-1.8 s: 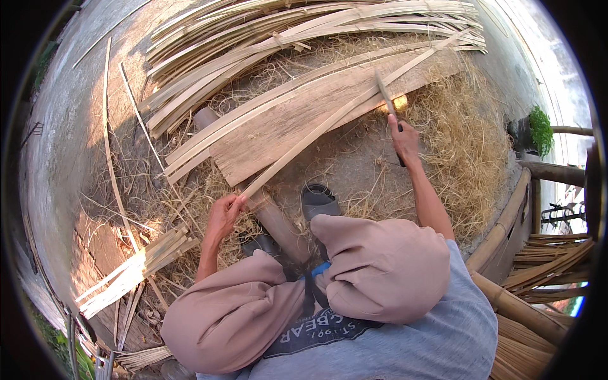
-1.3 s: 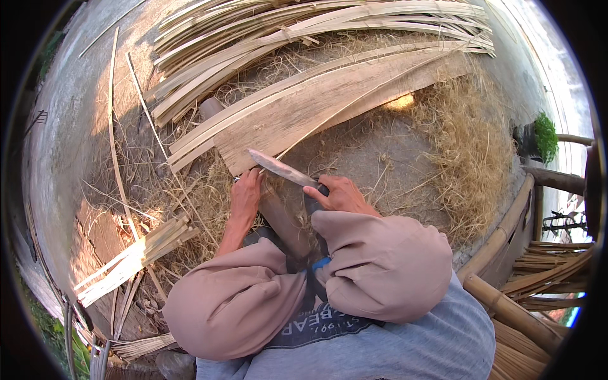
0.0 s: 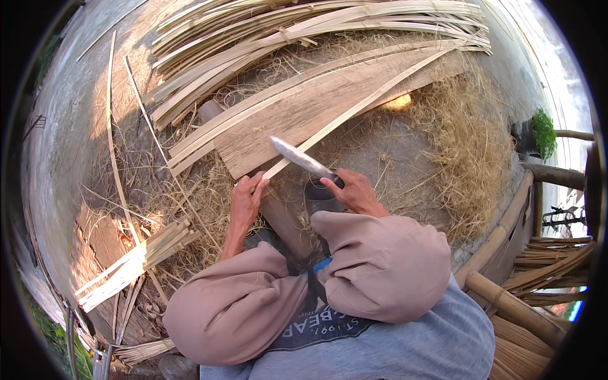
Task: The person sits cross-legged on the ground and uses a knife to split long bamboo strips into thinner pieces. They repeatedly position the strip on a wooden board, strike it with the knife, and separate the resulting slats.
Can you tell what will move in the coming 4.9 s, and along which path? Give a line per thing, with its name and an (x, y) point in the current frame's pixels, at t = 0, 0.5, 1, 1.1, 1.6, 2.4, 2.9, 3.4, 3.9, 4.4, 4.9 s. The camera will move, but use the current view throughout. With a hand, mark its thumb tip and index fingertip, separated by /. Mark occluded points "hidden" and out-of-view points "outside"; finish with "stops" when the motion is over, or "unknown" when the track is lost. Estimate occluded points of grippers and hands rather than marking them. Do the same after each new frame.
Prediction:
knife with black handle: (306, 161) (365, 117) (391, 143) (393, 147) (386, 158) (315, 133) (269, 173) (291, 154) (320, 118) (259, 212) (291, 149)
thin bamboo strip: (356, 108) (354, 107) (360, 87) (352, 71) (366, 82) (359, 89) stops
left hand: (265, 182)/(261, 173) (250, 191)/(247, 180) (238, 179)/(234, 199) (227, 181)/(222, 202) (267, 148)/(253, 145) (356, 94)/(348, 90) (362, 91)/(355, 89) (363, 94)/(354, 90) (364, 90)/(358, 90) (363, 90)/(357, 92) (359, 90)/(354, 93)
right hand: (329, 172)/(346, 178) (379, 134)/(387, 149) (394, 143)/(385, 160) (395, 153)/(385, 167) (382, 164)/(378, 176) (326, 167)/(322, 173) (295, 209)/(294, 187) (301, 190)/(304, 177) (314, 175)/(315, 169) (295, 202)/(296, 193) (304, 177)/(306, 171)

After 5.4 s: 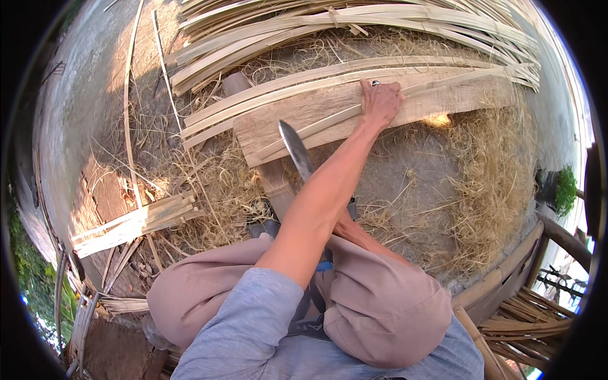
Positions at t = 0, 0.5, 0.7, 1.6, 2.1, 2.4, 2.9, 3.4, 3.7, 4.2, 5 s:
knife with black handle: (299, 157) (273, 182) (331, 136) (342, 125) (351, 119) (279, 168) (335, 186) (388, 116) (402, 115) (396, 118) (298, 175)
thin bamboo strip: (403, 93) (401, 94) (400, 94) (400, 92) (397, 90) (399, 92) (368, 67) hidden hidden hidden hidden
long bamboo strip: hidden hidden hidden hidden hidden hidden hidden (336, 115) (319, 122) (291, 131) (319, 140)
left hand: (403, 97)/(395, 99) (401, 101)/(394, 96) (403, 103)/(396, 93) (403, 101)/(400, 90) (400, 92)/(392, 97) (401, 94)/(394, 98) (366, 72)/(356, 71) (244, 161)/(242, 166) (234, 165)/(235, 173) (238, 167)/(249, 171) (264, 181)/(252, 189)
right hand: (307, 201)/(311, 181) (306, 201)/(311, 188) (324, 185)/(325, 181) (325, 185)/(324, 182) (335, 171)/(337, 164) (297, 205)/(302, 197) (353, 206)/(359, 204) (400, 145)/(413, 140) (396, 130)/(405, 143) (391, 131)/(401, 145) (327, 184)/(347, 187)

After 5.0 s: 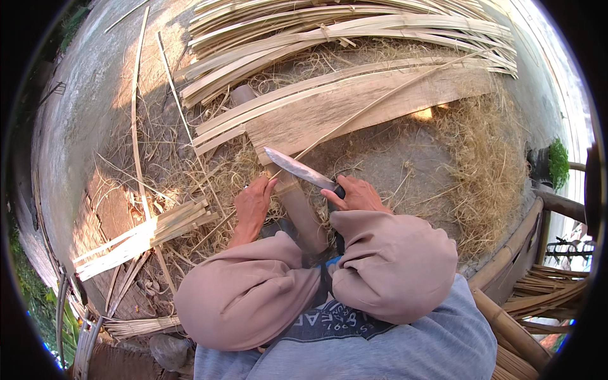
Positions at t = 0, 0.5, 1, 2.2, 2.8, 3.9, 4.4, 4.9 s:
knife with black handle: (306, 173) (356, 133) (355, 139) (423, 115) (392, 117) (341, 143) (436, 104) (369, 123)
long bamboo strip: (323, 139) (328, 138) (347, 127) (328, 146) (336, 136) (337, 128) (328, 137) (334, 133)
left hand: (275, 180)/(264, 189) (220, 220)/(214, 229) (274, 183)/(261, 199) (221, 219)/(215, 231) (261, 195)/(256, 189) (263, 185)/(257, 199) (234, 213)/(236, 219) (280, 180)/(275, 171)
right hand: (334, 178)/(352, 180) (373, 144)/(386, 158) (380, 147)/(393, 157) (416, 128)/(419, 145) (390, 132)/(393, 151) (369, 147)/(382, 157) (423, 113)/(426, 131) (364, 154)/(379, 163)

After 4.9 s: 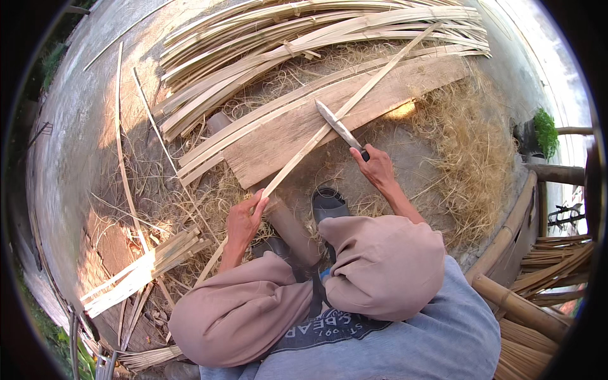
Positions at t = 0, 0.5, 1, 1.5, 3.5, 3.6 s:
knife with black handle: (342, 130) (342, 123) (343, 121) (375, 103) (379, 110) (378, 110)
long bamboo strip: (309, 146) (304, 147) (298, 152) (309, 142) (297, 157) (296, 157)
left hand: (262, 199)/(257, 191) (242, 217)/(237, 206) (254, 213)/(244, 194) (251, 204)/(250, 194) (212, 238)/(202, 228) (222, 233)/(212, 220)
right hand: (342, 162)/(358, 168) (352, 144)/(367, 157) (350, 140)/(363, 154) (373, 121)/(385, 135) (383, 123)/(394, 137) (381, 123)/(391, 138)

